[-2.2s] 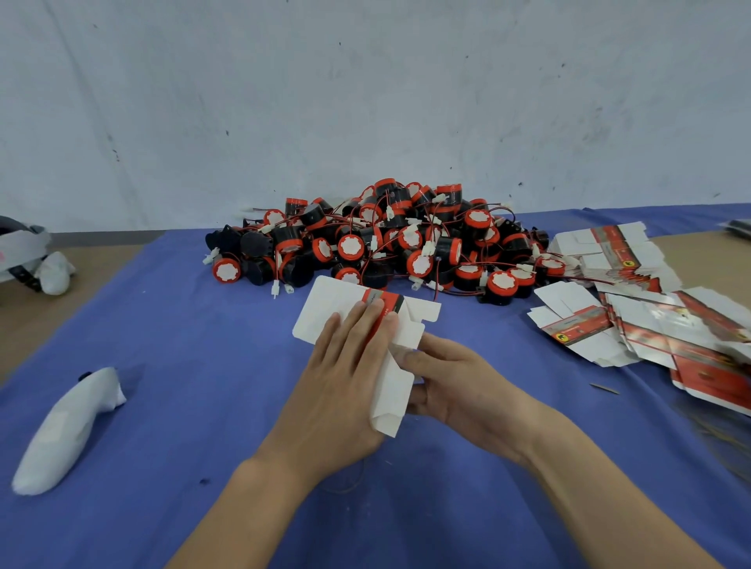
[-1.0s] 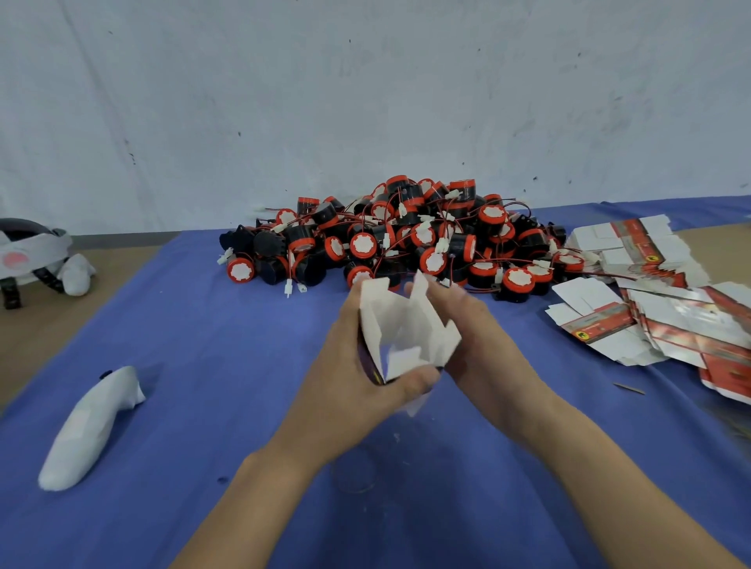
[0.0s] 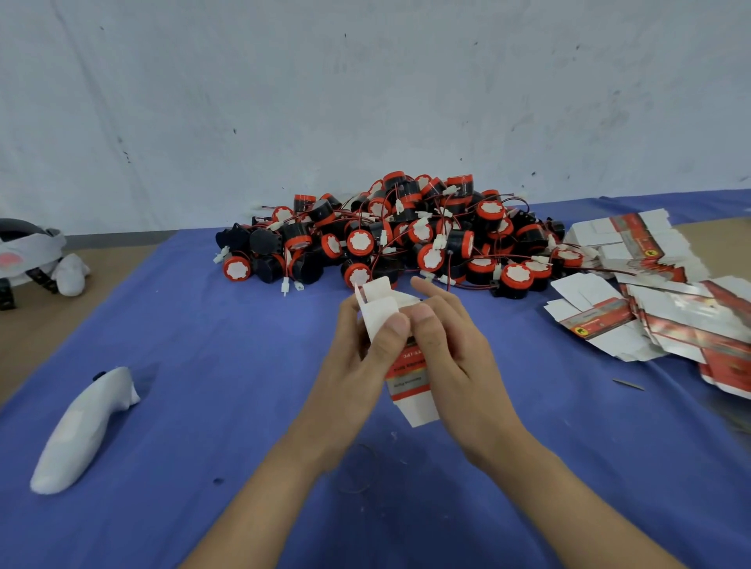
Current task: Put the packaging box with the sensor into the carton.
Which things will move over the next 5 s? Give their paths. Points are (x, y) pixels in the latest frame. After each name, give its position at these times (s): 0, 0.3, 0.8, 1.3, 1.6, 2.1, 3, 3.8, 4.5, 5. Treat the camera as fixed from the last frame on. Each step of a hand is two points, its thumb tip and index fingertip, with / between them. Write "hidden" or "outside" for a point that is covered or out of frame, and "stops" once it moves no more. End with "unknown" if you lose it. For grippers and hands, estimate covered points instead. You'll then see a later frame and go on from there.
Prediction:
red and white packaging box: (399, 352) (401, 365) (411, 353) (403, 364) (396, 356) (398, 358) (398, 368) (434, 353) (450, 348) (450, 348)
left hand: (404, 315)/(405, 294) (392, 339)/(395, 330) (375, 284)/(407, 283) (413, 344)/(413, 309) (401, 332)/(422, 320) (405, 330)/(432, 316) (370, 335)/(388, 307) (354, 331)/(369, 305) (381, 287)/(387, 285) (296, 57)/(322, 56)
right hand: (423, 306)/(386, 322) (407, 330)/(392, 295) (430, 324)/(403, 308) (387, 354)/(402, 272) (386, 359)/(397, 276) (405, 358)/(404, 291) (390, 402)/(399, 317) (426, 389)/(461, 307) (461, 303)/(486, 269) (504, 265)/(518, 228)

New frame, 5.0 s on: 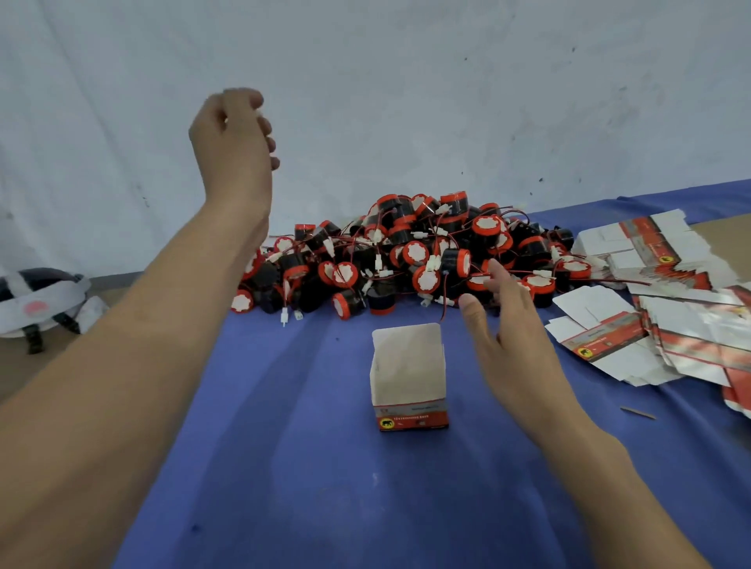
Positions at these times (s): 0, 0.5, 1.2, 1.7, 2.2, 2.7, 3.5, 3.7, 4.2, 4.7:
black and red wired sensor: (338, 275) (390, 248) (351, 338) (358, 336) (465, 304) (467, 315) (489, 324) (480, 330) (481, 322) (427, 334)
left hand: (241, 109)/(265, 105) (287, 19)/(329, 23) (333, 98)/(353, 105) (305, 229)/(318, 236) (427, 354)/(426, 340) (408, 367)/(414, 356) (336, 355)/(348, 344) (325, 347)/(337, 338) (341, 356)/(355, 353) (407, 373)/(412, 359)
right hand: (470, 294)/(491, 251) (380, 287)/(429, 219) (335, 321)/(344, 307) (377, 293)/(338, 287) (497, 269)/(451, 272) (483, 290)/(451, 292) (468, 308)/(432, 313) (451, 315)/(397, 297) (470, 297)/(427, 307) (434, 296)/(425, 317)

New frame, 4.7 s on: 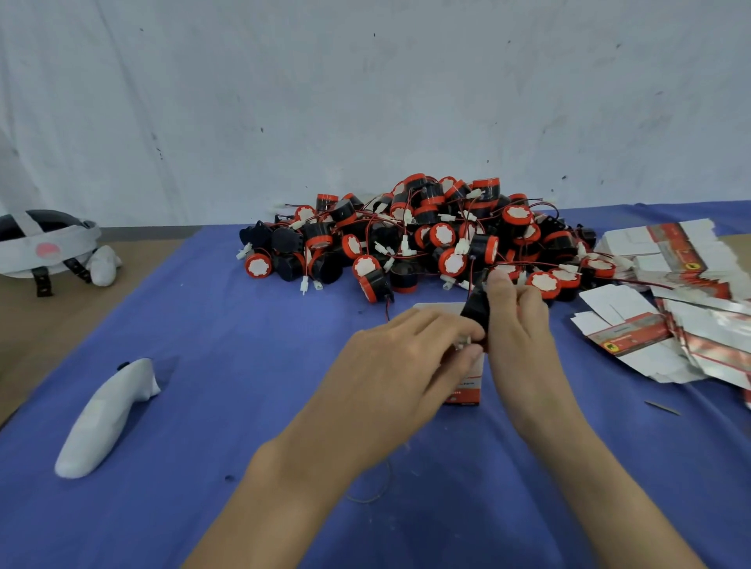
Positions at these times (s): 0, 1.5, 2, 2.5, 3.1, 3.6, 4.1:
red and white packaging box: (466, 381) (466, 381) (411, 374) (401, 371) (392, 375) stops
black and red wired sensor: (476, 312) (407, 328) (408, 360) (396, 372) (386, 378) (389, 378) (398, 376)
left hand: (474, 344)/(475, 332) (386, 305)/(395, 290) (396, 334)/(400, 327) (376, 385)/(371, 335) (359, 344)/(366, 335) (358, 354)/(361, 340) (373, 356)/(372, 344)
right hand: (498, 273)/(479, 294) (470, 337)/(486, 295) (391, 388)/(416, 331) (397, 379)/(409, 343) (398, 367)/(398, 352) (406, 370)/(395, 357) (426, 346)/(393, 346)

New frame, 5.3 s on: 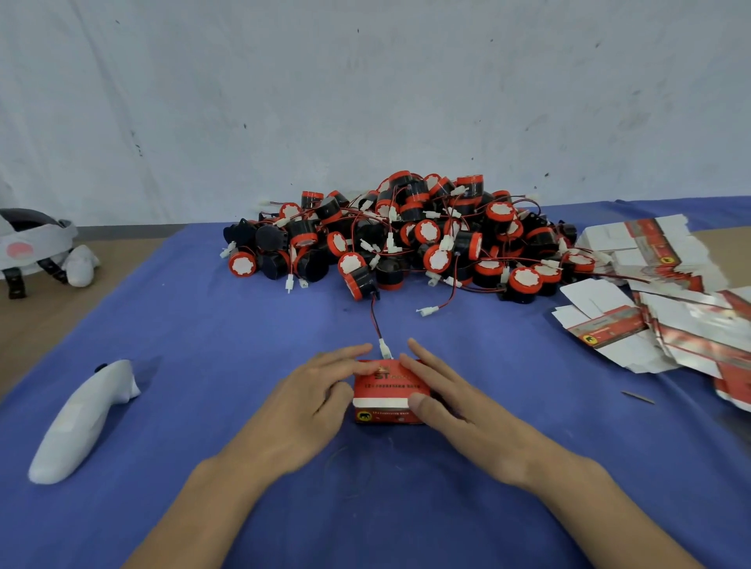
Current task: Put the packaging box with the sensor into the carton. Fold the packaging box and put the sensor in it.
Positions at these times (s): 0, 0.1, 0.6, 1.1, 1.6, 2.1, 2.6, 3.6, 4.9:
red and white packaging box: (390, 391) (391, 392) (395, 397) (394, 396) (394, 395) (414, 376) (556, 386) hidden hidden
left hand: (347, 380)/(383, 365) (375, 393)/(385, 360) (383, 389)/(396, 372) (377, 414)/(396, 378) (371, 414)/(394, 385) (384, 361)/(397, 354) (547, 354)/(544, 343) (609, 324)/(608, 321) (375, 333)/(384, 328)
right hand: (408, 395)/(394, 350) (409, 404)/(396, 352) (416, 386)/(389, 360) (418, 403)/(389, 364) (415, 411)/(392, 369) (438, 346)/(416, 350) (585, 344)/(564, 360) (652, 422)/(638, 392) (472, 320)/(445, 321)

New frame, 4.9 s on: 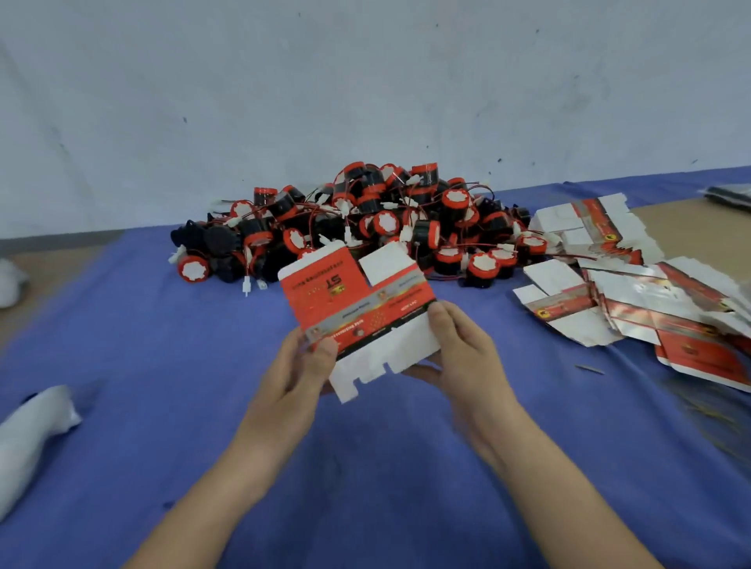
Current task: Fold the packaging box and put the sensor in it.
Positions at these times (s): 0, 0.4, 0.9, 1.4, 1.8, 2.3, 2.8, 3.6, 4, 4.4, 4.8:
red and white packaging box: (361, 314) (336, 330) (333, 325) (345, 319) (349, 321) (362, 325) (369, 364) (321, 341) (350, 343) (329, 347) (331, 329)
left hand: (331, 332)/(341, 326) (320, 361)/(339, 332) (295, 342)/(293, 319) (305, 343)/(304, 316) (310, 352)/(312, 320) (353, 354)/(349, 323) (385, 397)/(354, 306) (347, 373)/(307, 270) (295, 314)/(338, 300) (315, 320)/(327, 312) (361, 347)/(343, 285)
right hand: (430, 310)/(403, 313) (361, 323)/(379, 285) (343, 350)/(370, 283) (360, 331)/(379, 274) (376, 327)/(384, 271) (380, 331)/(374, 316) (375, 353)/(353, 338) (341, 333)/(328, 279) (407, 298)/(356, 319) (390, 306)/(383, 289) (340, 349)/(349, 280)

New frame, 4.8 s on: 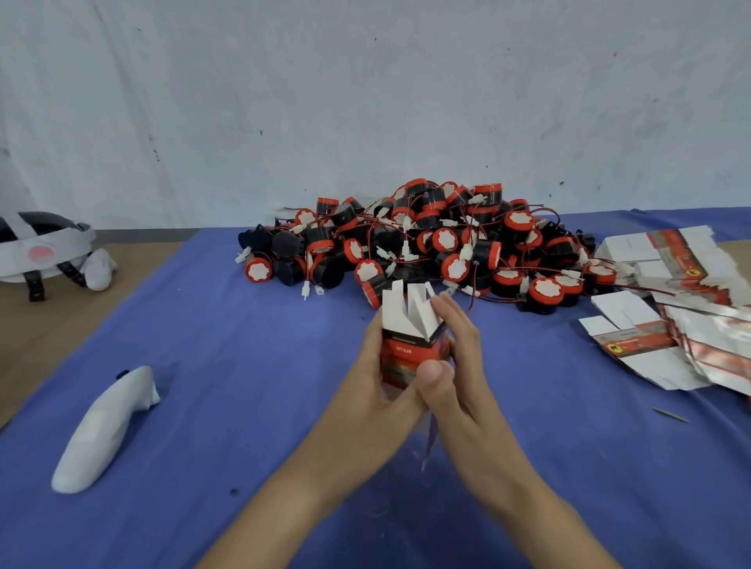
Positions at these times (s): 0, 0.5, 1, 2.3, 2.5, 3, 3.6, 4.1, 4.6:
red and white packaging box: (413, 343) (413, 360) (406, 370) (435, 382) (430, 388) (424, 363) (413, 371) (463, 383) (463, 383)
black and red wired sensor: (373, 282) (373, 282) (373, 282) (373, 282) (373, 282) (373, 282) (373, 282) (373, 282) (450, 270)
left hand: (441, 364)/(423, 300) (424, 349)/(426, 306) (406, 326)/(415, 299) (428, 365)/(427, 343) (425, 370)/(422, 339) (390, 335)/(422, 341) (404, 379)/(421, 366) (388, 319)/(379, 340) (358, 218)/(373, 241)
right hand: (433, 364)/(430, 296) (431, 348)/(418, 306) (416, 363)/(398, 344) (405, 403)/(427, 302) (391, 417)/(417, 310) (412, 394)/(438, 292) (420, 417)/(426, 352) (481, 388)/(498, 311) (553, 288)/(541, 243)

